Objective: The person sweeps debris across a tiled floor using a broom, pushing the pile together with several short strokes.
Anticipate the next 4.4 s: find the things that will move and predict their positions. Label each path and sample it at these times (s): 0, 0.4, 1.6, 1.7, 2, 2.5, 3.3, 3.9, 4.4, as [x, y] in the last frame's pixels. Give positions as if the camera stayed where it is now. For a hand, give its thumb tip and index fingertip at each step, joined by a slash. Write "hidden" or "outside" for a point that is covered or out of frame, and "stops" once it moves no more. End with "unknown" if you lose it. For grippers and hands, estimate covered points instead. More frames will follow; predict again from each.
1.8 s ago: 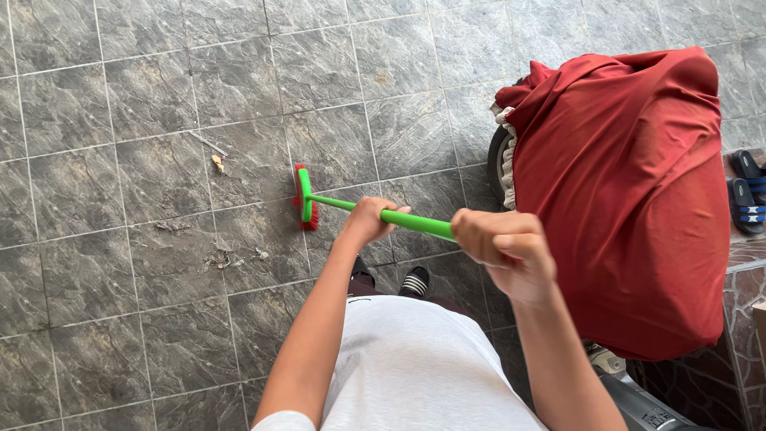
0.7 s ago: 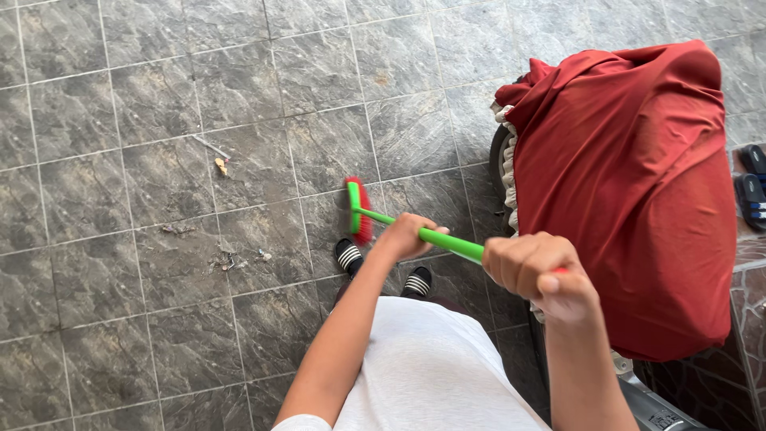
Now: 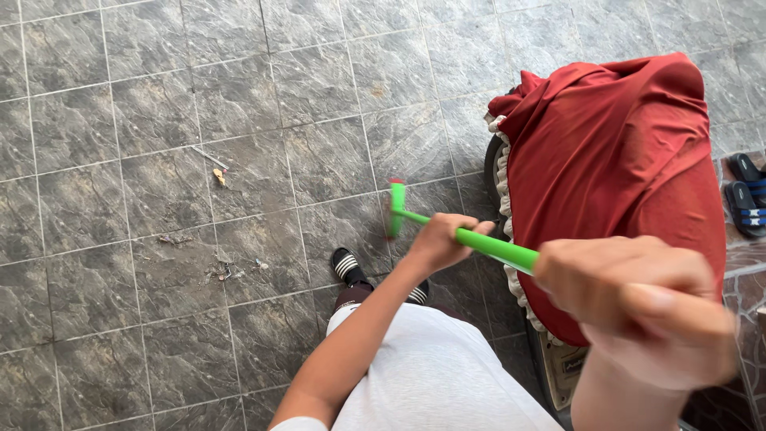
green broom with red bristles: [469, 239] [443, 233] [499, 240] [498, 237] [455, 217] [374, 177] [480, 136] [389, 155] [385, 140]
left hand: [490, 226]/[466, 248] [461, 241]/[458, 239] [507, 241]/[508, 236] [508, 239]/[510, 233] [473, 219]/[456, 230] [397, 180]/[380, 199] [504, 144]/[502, 146] [400, 161]/[389, 177] [399, 150]/[386, 170]
right hand: [650, 303]/[636, 334] [458, 259]/[483, 283] [528, 292]/[548, 315] [525, 283]/[543, 305] [549, 243]/[549, 266] [493, 149]/[498, 187] [512, 125]/[537, 146] [467, 105]/[485, 139] [470, 72]/[492, 118]

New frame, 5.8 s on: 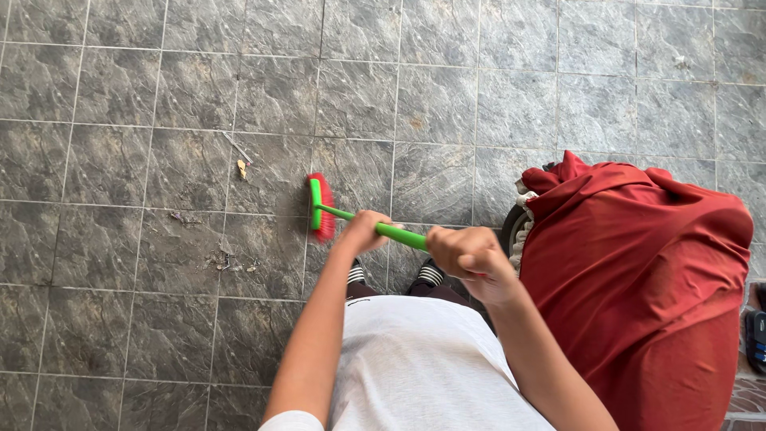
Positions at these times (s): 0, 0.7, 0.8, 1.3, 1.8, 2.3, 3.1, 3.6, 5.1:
green broom with red bristles: [390, 231] [533, 245] [550, 244] [518, 217] [407, 182] [437, 159] [447, 165] [367, 156] [542, 79]
left hand: [399, 229]/[387, 238] [529, 247]/[517, 251] [540, 250]/[535, 248] [524, 217]/[501, 224] [420, 189]/[408, 201] [458, 173]/[433, 181] [476, 177]/[458, 187] [398, 166]/[384, 183] [541, 110]/[537, 110]
right hand: [467, 256]/[475, 277] [653, 313]/[658, 329] [616, 297]/[635, 314] [621, 254]/[616, 272] [503, 164]/[512, 198] [602, 120]/[601, 178] [491, 166]/[503, 192] [429, 146]/[446, 172] [582, 41]/[601, 61]

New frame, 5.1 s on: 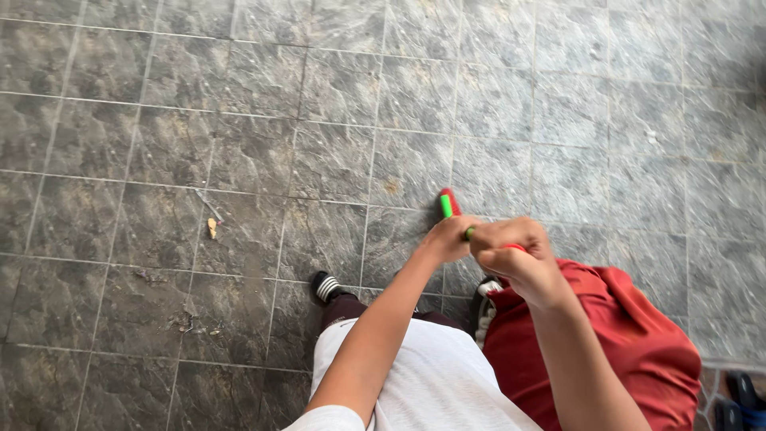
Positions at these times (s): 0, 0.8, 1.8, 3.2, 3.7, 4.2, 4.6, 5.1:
green broom with red bristles: [470, 233] [340, 213] [407, 195] [367, 226] [447, 252] [391, 244] [477, 223] [495, 208]
left hand: [483, 239]/[480, 237] [364, 215]/[359, 218] [442, 196]/[431, 207] [393, 210]/[374, 233] [472, 249]/[463, 251] [400, 233]/[393, 244] [489, 215]/[473, 235] [505, 224]/[502, 225]
right hand: [482, 253]/[504, 269] [370, 193]/[393, 210] [373, 155]/[405, 182] [462, 211]/[488, 241] [473, 295]/[499, 299] [467, 248]/[482, 263] [639, 227]/[648, 267] [503, 223]/[535, 234]

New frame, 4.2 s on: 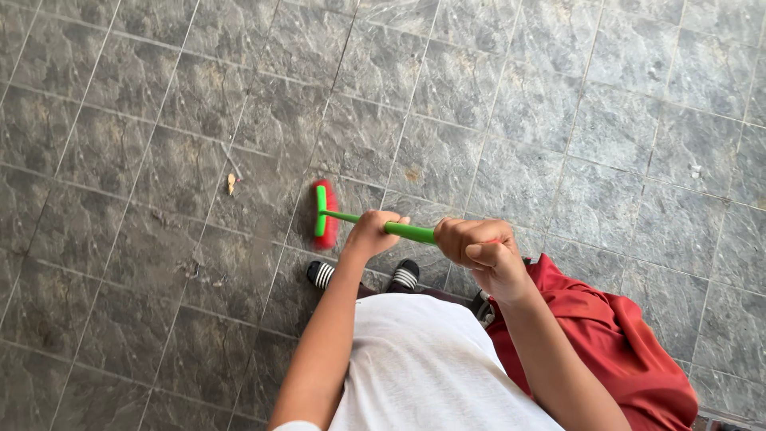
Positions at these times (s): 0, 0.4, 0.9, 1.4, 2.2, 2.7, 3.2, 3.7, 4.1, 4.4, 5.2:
green broom with red bristles: [399, 230] [490, 224] [512, 213] [399, 153] [341, 130] [507, 98] [554, 134] [508, 100] [423, 97] [385, 93] [525, 62]
left hand: [411, 221]/[401, 231] [504, 219]/[484, 236] [520, 232]/[515, 232] [421, 166]/[412, 176] [366, 142]/[350, 157] [528, 127]/[504, 152] [561, 151]/[558, 159] [517, 133]/[499, 137] [437, 122]/[419, 134] [400, 115]/[379, 129] [539, 138]/[527, 136]
right hand: [474, 247]/[488, 266] [665, 258]/[664, 302] [518, 228]/[549, 246] [474, 152]/[488, 182] [399, 106]/[418, 138] [657, 20]/[683, 72] [566, 116]/[595, 130] [625, 57]/[631, 87] [524, 45]/[530, 82] [469, 48]/[477, 79] [554, 8]/[565, 60]

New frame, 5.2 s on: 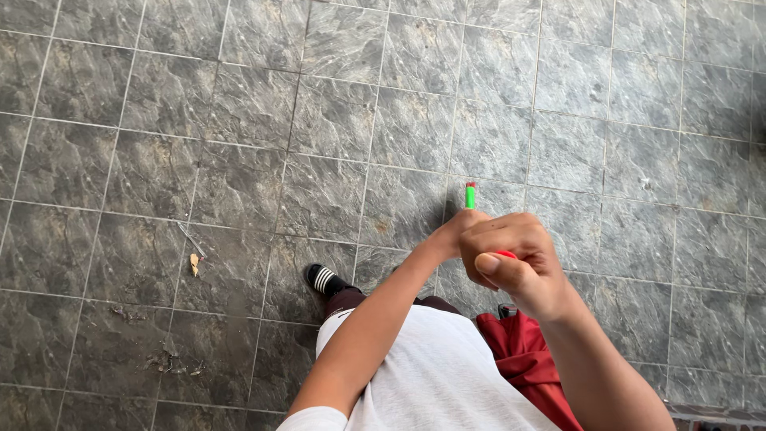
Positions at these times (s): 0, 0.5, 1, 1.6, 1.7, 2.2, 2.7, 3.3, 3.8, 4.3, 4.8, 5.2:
green broom with red bristles: [470, 206] [454, 243] [388, 241] [456, 256] [466, 258] [419, 262] [313, 254] [373, 235] [381, 238] [282, 256] [278, 256] [296, 264]
left hand: [496, 241]/[485, 239] [458, 243]/[450, 247] [403, 234]/[385, 250] [464, 249]/[451, 260] [472, 254]/[470, 258] [433, 255]/[430, 256] [345, 243]/[336, 250] [398, 211]/[392, 226] [406, 219]/[404, 219] [316, 231]/[311, 240] [328, 215]/[323, 237] [341, 242]/[341, 249]
right hand: [488, 257]/[507, 282] [572, 274]/[555, 294] [490, 242]/[481, 271] [580, 310]/[587, 327] [527, 316]/[549, 325] [454, 307]/[467, 312] [334, 265]/[361, 279] [400, 220]/[438, 245] [365, 244]/[391, 258] [264, 261]/[301, 269] [229, 275]/[293, 291] [244, 286]/[288, 295]

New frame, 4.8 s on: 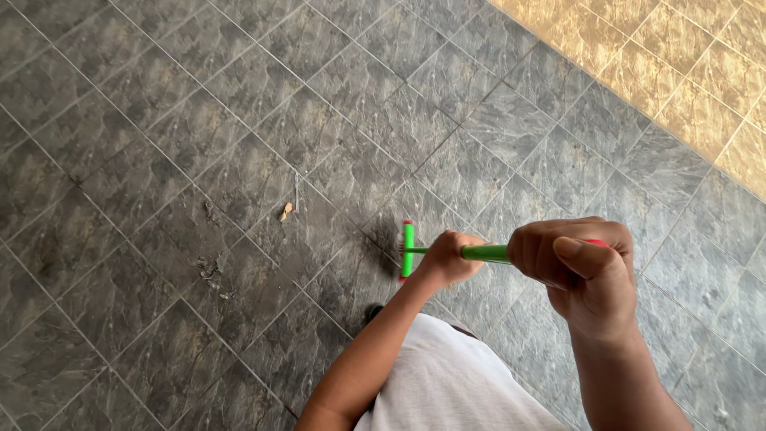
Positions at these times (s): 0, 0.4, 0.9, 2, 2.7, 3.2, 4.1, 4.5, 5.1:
green broom with red bristles: [474, 253] [461, 268] [451, 235] [521, 169] [538, 165] [453, 188] [353, 167] [336, 161] [298, 156]
left hand: [489, 247]/[471, 262] [472, 275]/[466, 280] [459, 231]/[442, 249] [519, 178]/[505, 195] [529, 187]/[522, 196] [464, 197]/[450, 212] [395, 169]/[386, 194] [384, 160]/[377, 175] [332, 161]/[333, 179]
right hand: [562, 247]/[572, 288] [508, 259]/[514, 287] [550, 242]/[557, 271] [639, 134]/[636, 158] [655, 88]/[663, 128] [529, 151]/[537, 177] [387, 85]/[409, 130] [299, 164]/[323, 167] [301, 71]/[325, 88]

